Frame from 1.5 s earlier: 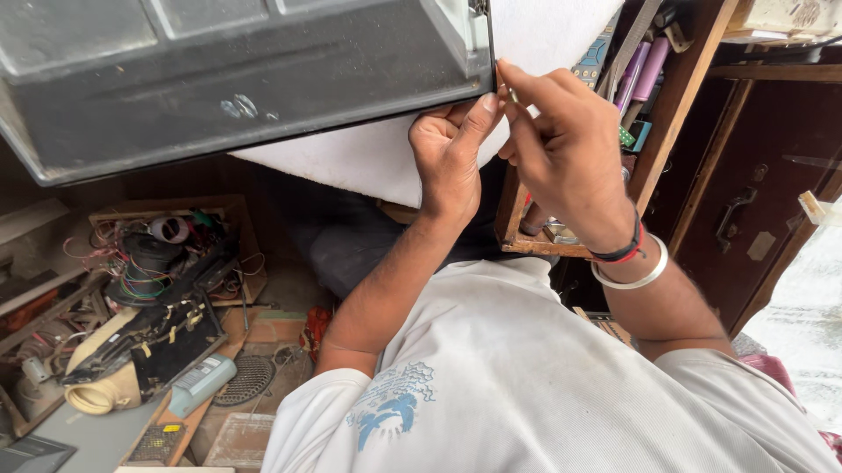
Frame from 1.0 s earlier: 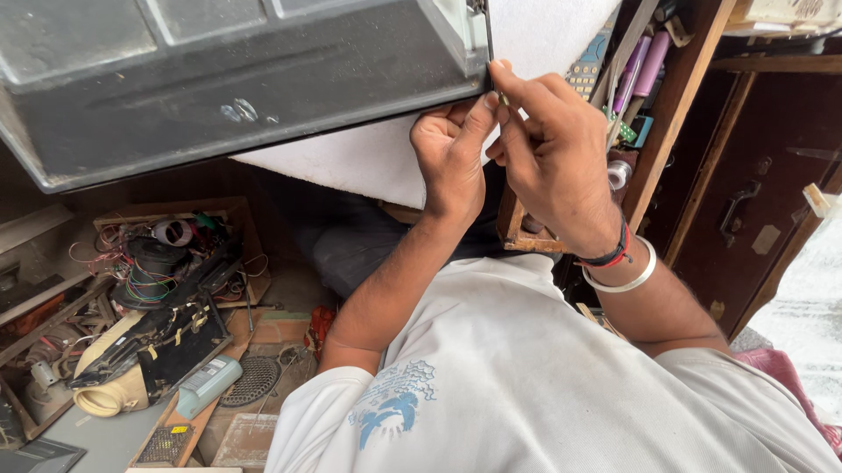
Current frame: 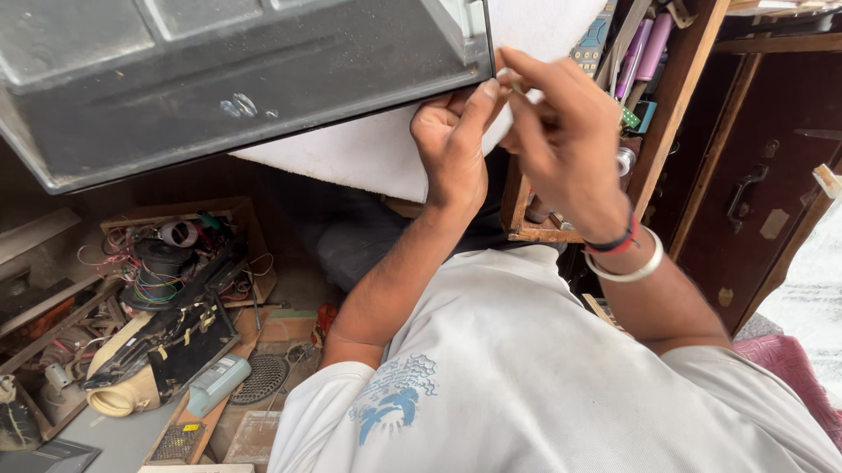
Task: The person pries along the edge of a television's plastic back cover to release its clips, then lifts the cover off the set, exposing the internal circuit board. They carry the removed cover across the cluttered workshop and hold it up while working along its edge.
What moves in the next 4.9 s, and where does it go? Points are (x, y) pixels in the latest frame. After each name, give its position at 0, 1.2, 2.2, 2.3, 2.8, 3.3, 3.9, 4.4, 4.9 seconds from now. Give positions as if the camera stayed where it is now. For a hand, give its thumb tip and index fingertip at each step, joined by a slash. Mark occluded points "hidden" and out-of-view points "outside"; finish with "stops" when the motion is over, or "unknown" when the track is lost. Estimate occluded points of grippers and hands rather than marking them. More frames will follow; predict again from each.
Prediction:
flat-screen television panel: (247, 68) outside outside outside hidden hidden hidden hidden outside
left hand: (488, 88)/(493, 71) outside outside outside unknown
right hand: (516, 103)/(508, 61) outside outside outside outside outside outside unknown

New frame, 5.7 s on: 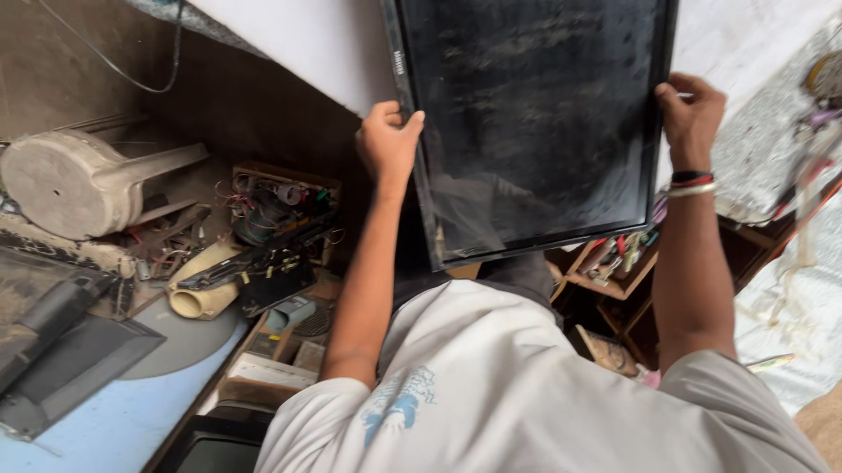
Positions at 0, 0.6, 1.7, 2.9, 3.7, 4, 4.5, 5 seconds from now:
flat-screen television panel: (533, 112) (472, 18) stops
thin black bezel frame: (533, 112) (536, 116) (551, 116) (265, 103) outside stops
left hand: (417, 115)/(396, 109) (401, 107)/(385, 104) (384, 104)/(373, 97) (130, 118)/(143, 119) (109, 222)/(124, 221) (130, 221)/(145, 222) (294, 221)/(293, 211) (399, 291)/(401, 274)
right hand: (653, 76)/(665, 62) (675, 80)/(681, 72) (669, 120)/(683, 115) (83, 98)/(93, 76) (121, 98)/(139, 112) (168, 144)/(176, 146) (352, 155)/(356, 151) (407, 168)/(406, 161)

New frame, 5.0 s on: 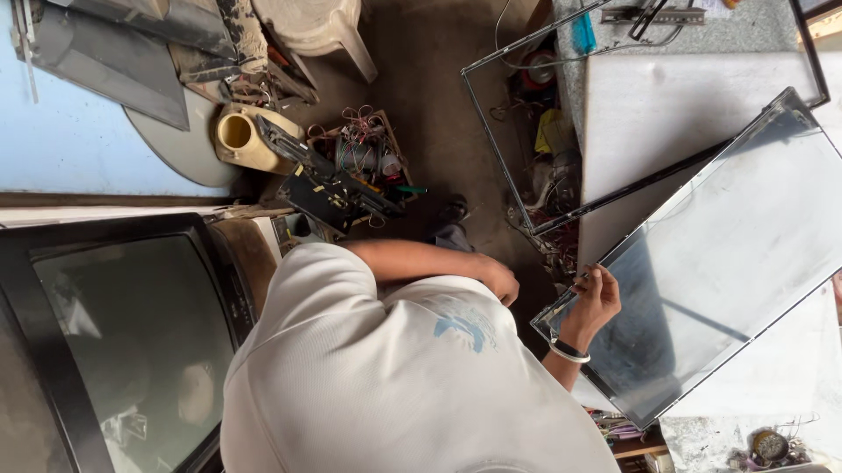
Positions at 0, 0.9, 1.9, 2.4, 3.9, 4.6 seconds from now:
left hand: (494, 317)/(496, 308) (460, 301)/(444, 283) (451, 283)/(437, 281) (498, 369)/(491, 365) outside outside
right hand: (599, 267)/(596, 263) (468, 297)/(445, 302) (454, 281)/(426, 272) (480, 459)/(479, 460) outside outside

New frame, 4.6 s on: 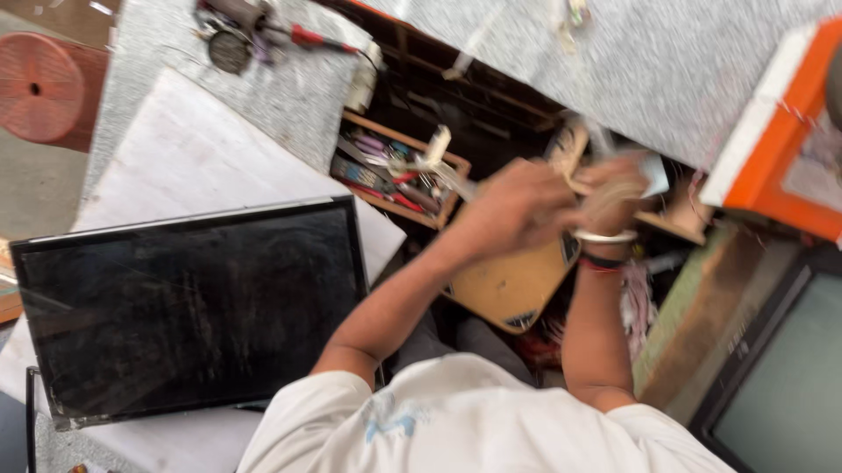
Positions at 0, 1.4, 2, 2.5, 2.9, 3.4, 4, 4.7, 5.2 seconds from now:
flat-screen television panel: (195, 315) (195, 315) (195, 315) (195, 315) (195, 315) (195, 315) (195, 315) (195, 315) (293, 328)
long clear plastic sleeve with colourful label: (576, 13) (446, 234) (541, 272) (533, 287) stops
left hand: (577, 223)/(571, 201) outside/(375, 10) (616, 225)/(625, 213) outside outside (474, 52)/(452, 55) (433, 330)/(428, 318) (245, 440)/(251, 417) (163, 435)/(186, 389)
right hand: (656, 172)/(630, 158) (561, 444)/(574, 442) (675, 169)/(699, 150) (541, 10)/outside (535, 19)/outside (572, 40)/(612, 11) (473, 283)/(468, 282) (370, 308)/(368, 296) (368, 319)/(364, 307)

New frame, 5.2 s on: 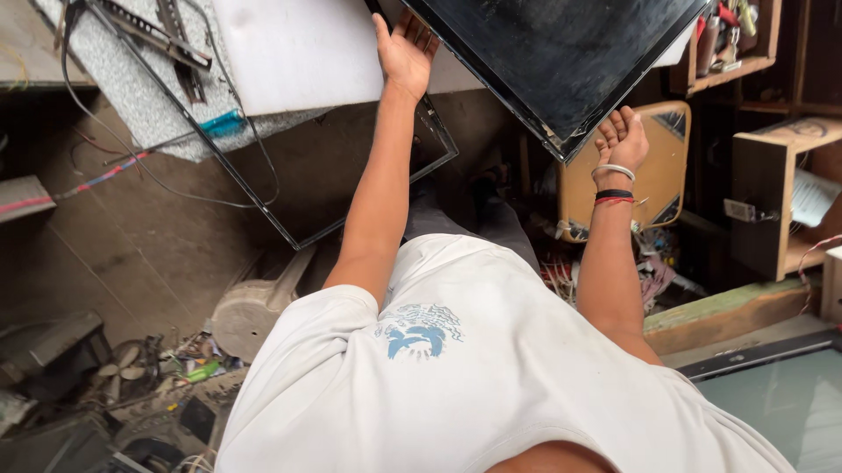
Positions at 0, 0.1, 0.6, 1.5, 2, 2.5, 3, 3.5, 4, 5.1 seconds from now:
flat-screen television panel: (553, 39) (555, 44) (543, 50) (438, 47) (444, 69) (469, 91) (465, 87) (470, 92) (469, 103) (485, 118)
left hand: outside outside (403, 2)/outside (408, 39)/(418, 33) (401, 42)/(410, 36) (404, 40)/(412, 38) (402, 41)/(409, 39) (412, 55)/(421, 57) (516, 162)/(515, 158) (528, 175)/(519, 167)
right hand: (643, 100)/(623, 91) (641, 101)/(621, 92) (631, 109)/(614, 100) (554, 160)/(561, 150) (560, 159)/(557, 153) (554, 162)/(559, 149) (551, 164)/(559, 149) (550, 166)/(559, 149) (545, 175)/(557, 160) (552, 174)/(558, 165)

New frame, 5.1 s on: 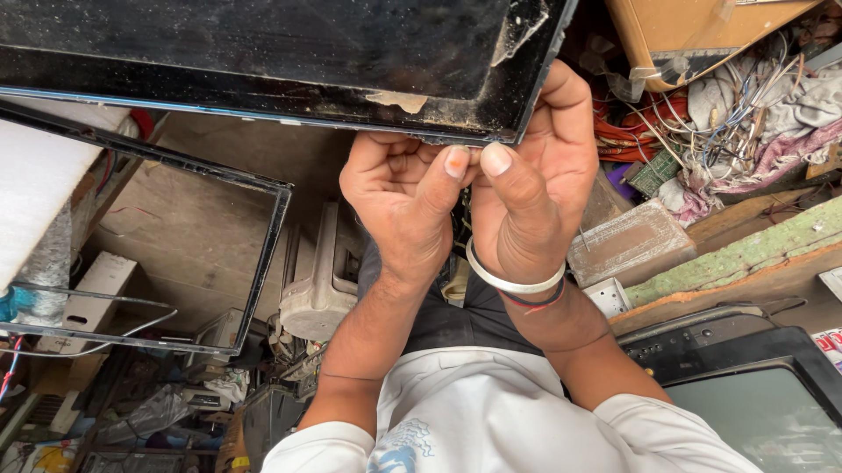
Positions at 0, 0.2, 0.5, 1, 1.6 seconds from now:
flat-screen television panel: (276, 46) (284, 47) (285, 47) (297, 53) (294, 53)

